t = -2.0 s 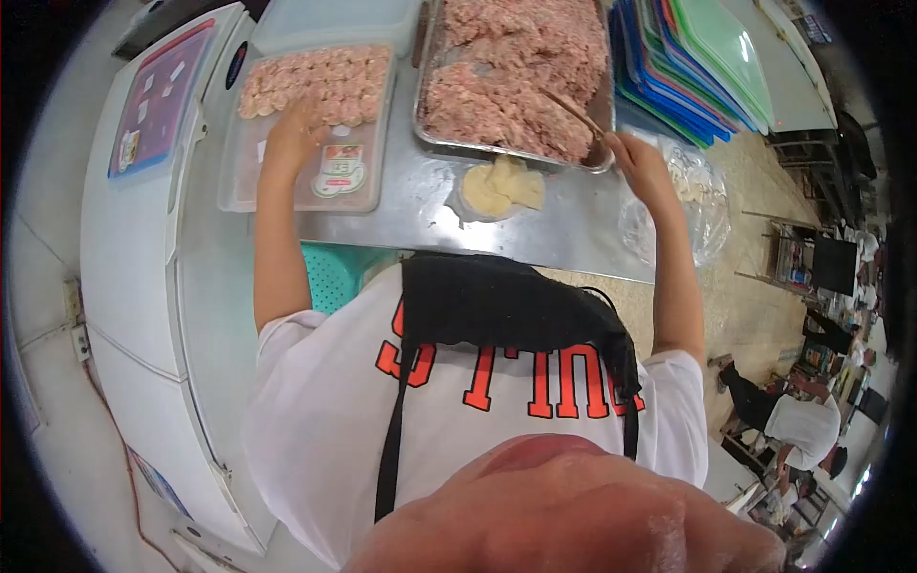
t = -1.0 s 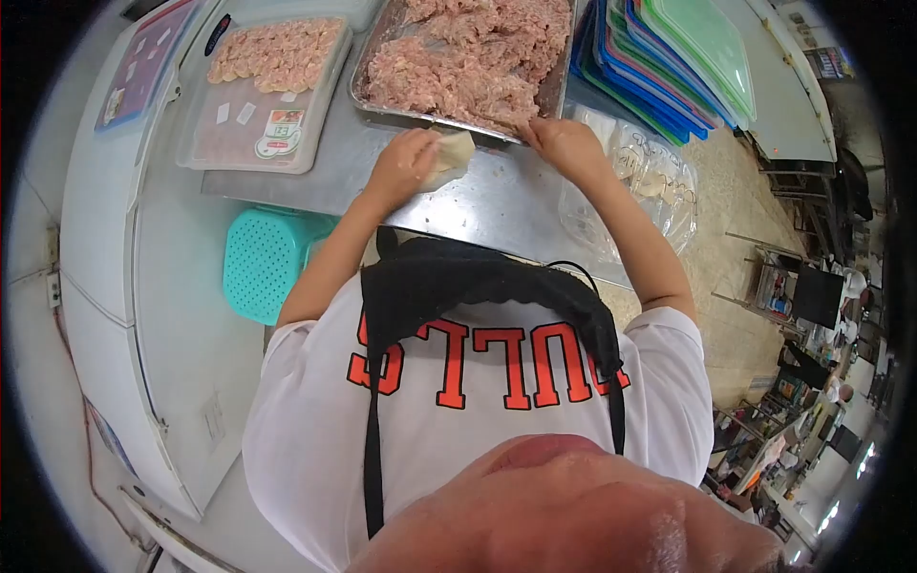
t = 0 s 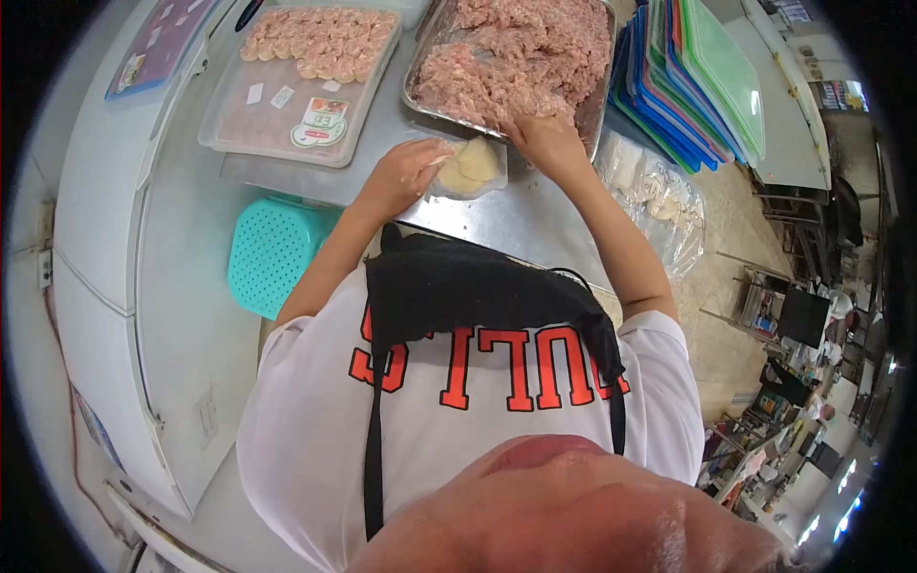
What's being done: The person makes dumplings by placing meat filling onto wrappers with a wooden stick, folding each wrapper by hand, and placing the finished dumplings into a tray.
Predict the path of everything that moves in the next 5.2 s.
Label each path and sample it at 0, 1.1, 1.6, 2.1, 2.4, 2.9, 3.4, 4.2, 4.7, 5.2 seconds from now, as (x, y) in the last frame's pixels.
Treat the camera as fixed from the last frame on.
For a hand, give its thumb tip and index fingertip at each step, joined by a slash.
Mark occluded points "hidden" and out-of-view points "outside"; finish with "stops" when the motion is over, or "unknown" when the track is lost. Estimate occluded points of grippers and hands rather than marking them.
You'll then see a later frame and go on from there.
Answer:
wooden stick: (504, 120) (509, 97) (529, 104) (570, 110) (543, 114) (550, 126) (535, 114) (558, 114) (535, 106) (559, 138)
round dumpling wrapper: (438, 155) (461, 75) (477, 66) (504, 72) (493, 78) (470, 75) (486, 83) (499, 85) (488, 83) (282, 80)
left hand: (441, 160)/(447, 146) (435, 27)/(484, 32) (454, 18)/(492, 30) (529, 93)/(538, 51) (504, 110)/(514, 83) (495, 87)/(489, 50) (510, 107)/(515, 72) (515, 118)/(520, 71) (509, 110)/(505, 79) (296, 86)/(286, 77)
right hand: (511, 119)/(526, 128) (539, 121)/(539, 115) (558, 130)/(559, 117) (599, 126)/(590, 132) (568, 135)/(559, 129) (574, 151)/(575, 147) (571, 143)/(571, 130) (596, 149)/(593, 133) (567, 145)/(562, 125) (580, 151)/(576, 140)

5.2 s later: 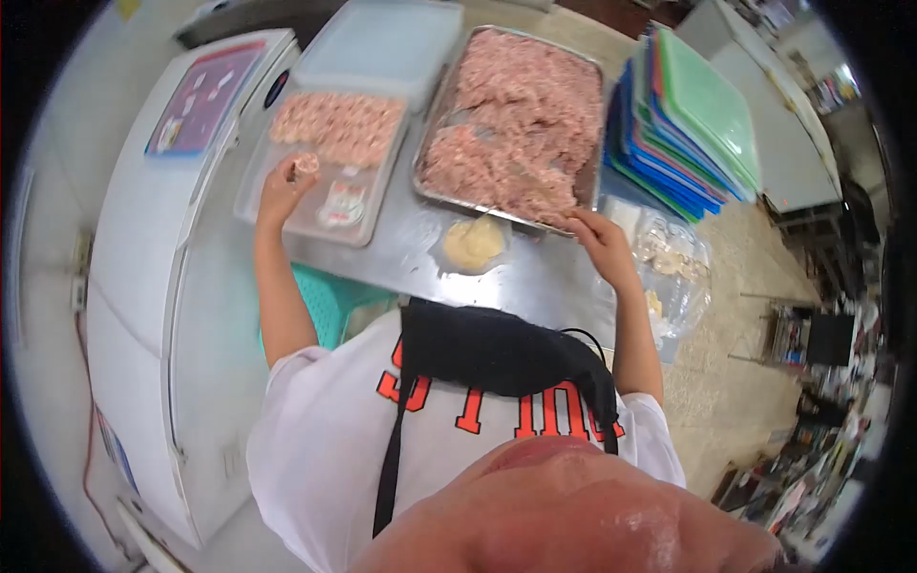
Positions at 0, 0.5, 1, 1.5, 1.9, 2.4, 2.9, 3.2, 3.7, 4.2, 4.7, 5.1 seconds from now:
wooden stick: (550, 212) (533, 180) (566, 187) (554, 214) (531, 216) (514, 208) (496, 193) (508, 210) (524, 174) (508, 176) (507, 175) (510, 183)
round dumpling wrapper: (305, 166) (282, 164) (308, 137) hidden hidden hidden hidden hidden hidden hidden hidden hidden
round dumpling wrapper: hidden hidden hidden hidden (483, 248) (469, 237) (483, 224) (440, 182) (484, 201) (481, 210) (483, 199) (468, 190)
small bunch of dumpling wrappers: hidden hidden hidden hidden hidden hidden (486, 227) (447, 184) (490, 203) (489, 213) (491, 205) (482, 202)
left hand: (318, 173)/(309, 163) (295, 164)/(270, 143) (324, 147)/(305, 118) (473, 238)/(481, 223) (485, 248)/(486, 240) (467, 222)/(464, 220) (479, 211)/(484, 209) (418, 160)/(434, 152) (462, 193)/(465, 179) (484, 214)/(483, 201) (472, 202)/(473, 189) (450, 179)/(462, 165)
right hand: (570, 223)/(567, 212) (555, 213)/(557, 204) (582, 216)/(573, 231) (570, 217)/(585, 222) (549, 214)/(561, 225) (528, 212)/(544, 215) (498, 213)/(501, 225) (502, 228)/(508, 236) (513, 196)/(512, 200) (498, 186)/(498, 202) (493, 194)/(488, 194) (502, 200)/(496, 198)

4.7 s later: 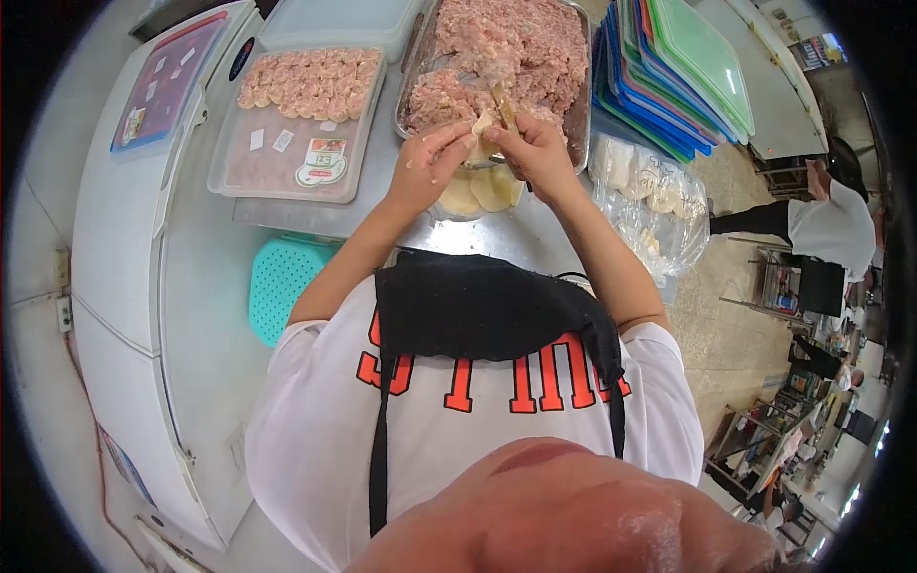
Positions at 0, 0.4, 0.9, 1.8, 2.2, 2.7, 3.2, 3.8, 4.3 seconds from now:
wooden stick: (504, 109) (508, 117) (507, 111) (528, 147) (520, 127) (507, 139) (526, 109) (547, 130) (531, 120)
round dumpling wrapper: (480, 135) (463, 127) (489, 160) (418, 101) (395, 97) (384, 110) (477, 79) (478, 102) (483, 89)
small bunch of dumpling wrappers: (481, 146) (472, 144) (494, 167) (523, 164) (505, 186) stops
left hand: (469, 138)/(468, 126) (442, 117)/(454, 102) (490, 148)/(485, 132) (407, 98)/(414, 83) (388, 90)/(394, 82) (375, 98)/(373, 87) (436, 41)/(490, 46) (451, 60)/(480, 68) (466, 42)/(500, 62)
right hand: (491, 128)/(484, 130) (501, 134)/(494, 134) (493, 128)/(489, 132) (542, 152)/(556, 160) (543, 131)/(555, 135) (527, 143)/(529, 146) (551, 137)/(550, 123) (578, 169)/(577, 161) (559, 159)/(560, 148)

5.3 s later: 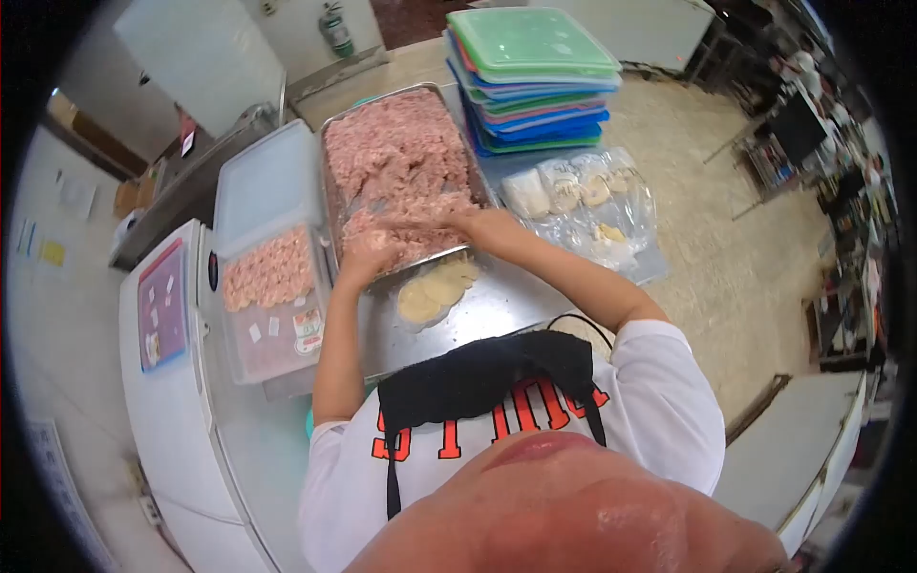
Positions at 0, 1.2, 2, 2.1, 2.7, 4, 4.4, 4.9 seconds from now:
wooden stick: (418, 223) (466, 198) (467, 177) (464, 175) (424, 190) (429, 220) (432, 246) (440, 226)
round dumpling wrapper: (372, 236) (399, 227) (370, 214) (359, 215) (260, 312) hidden hidden hidden
left hand: (397, 247)/(385, 227) (427, 234)/(404, 201) (328, 204)/(374, 199) (304, 209)/(363, 192) (269, 311)/(247, 305) (358, 313)/(356, 299) (362, 304)/(365, 300) (413, 259)/(412, 246)
right hand: (458, 232)/(445, 217) (501, 196)/(491, 189) (498, 186)/(484, 183) (489, 181)/(477, 183) (455, 203)/(448, 209) (458, 210)/(473, 207) (442, 240)/(453, 232) (453, 218)/(468, 215)

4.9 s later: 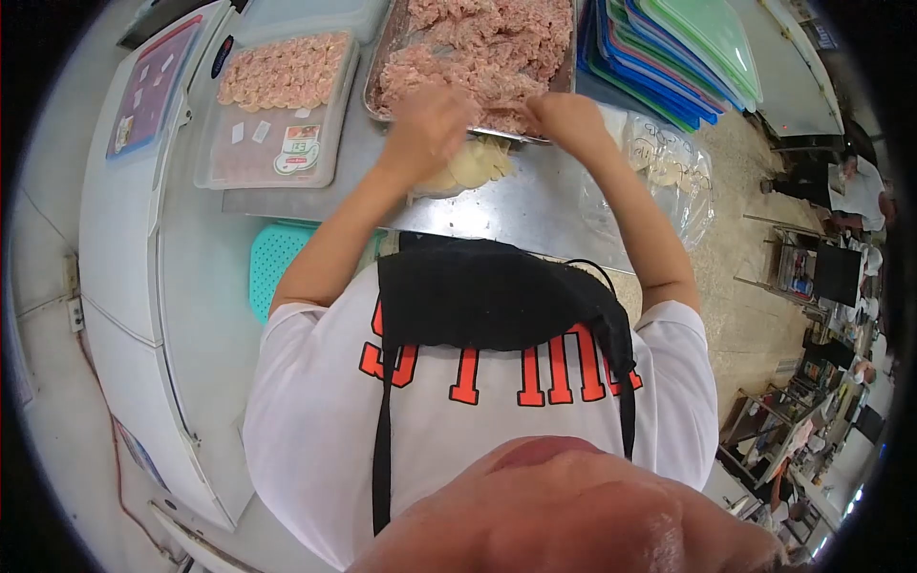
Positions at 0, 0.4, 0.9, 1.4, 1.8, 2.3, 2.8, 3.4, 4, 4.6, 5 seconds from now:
wooden stick: (507, 105) (502, 90) (495, 104) (489, 111) (496, 115) (500, 107) (475, 57) (465, 71) (447, 67) (506, 101) (442, 96)
round dumpling wrapper: hidden hidden (430, 164) (420, 161) (435, 164) (405, 138) (443, 62) (408, 68) (410, 66) (399, 66) (328, 67)
small bunch of dumpling wrappers: (489, 159) (478, 169) (446, 171) (437, 170) hidden hidden hidden hidden hidden hidden hidden
left hand: (465, 123)/(472, 108) (478, 172)/(483, 163) (439, 157)/(423, 154) (422, 140)/(399, 138) (437, 175)/(424, 167) (398, 117)/(414, 102) (396, 41)/(430, 34) (359, 31)/(412, 29) (437, 87)/(446, 54) (414, 92)/(410, 52) (360, 71)/(354, 58)
right hand: (527, 106)/(542, 112) (536, 88)/(557, 93) (514, 103)/(532, 104) (503, 111)/(517, 119) (508, 111)/(523, 113) (515, 105)/(520, 116) (498, 75)/(489, 86) (506, 96)/(506, 78) (501, 95)/(497, 82) (538, 115)/(536, 104) (476, 92)/(494, 94)

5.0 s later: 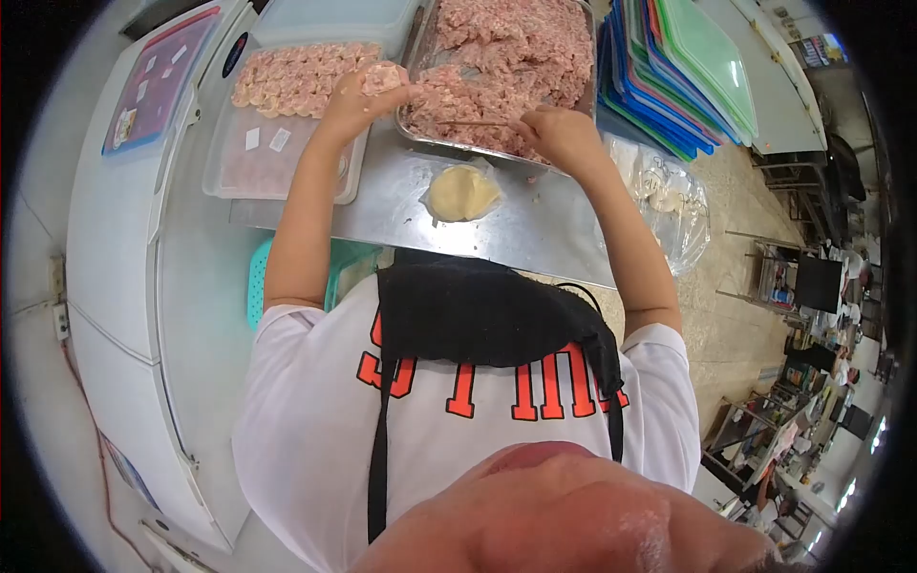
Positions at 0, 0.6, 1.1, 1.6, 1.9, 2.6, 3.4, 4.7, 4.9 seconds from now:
wooden stick: (484, 123) (460, 118) (517, 108) (524, 117) (550, 125) (521, 135) (467, 133) (545, 156) (553, 136)
round dumpling wrapper: (381, 80) (372, 101) (446, 102) (476, 109) (498, 118) (456, 130) (257, 139) (252, 109) hidden
left hand: (417, 90)/(407, 75) (396, 116)/(382, 86) (470, 128)/(465, 100) (504, 131)/(498, 95) (528, 140)/(518, 108) (492, 153)/(488, 106) (268, 149)/(261, 125) (268, 101)/(258, 82) (406, 144)/(402, 123)
right hand: (519, 123)/(532, 126) (494, 119)/(504, 126) (561, 124)/(558, 110) (576, 134)/(573, 118) (599, 149)/(591, 131) (579, 157)/(571, 139) (496, 161)/(501, 148) (578, 165)/(579, 154) (591, 143)/(595, 142)

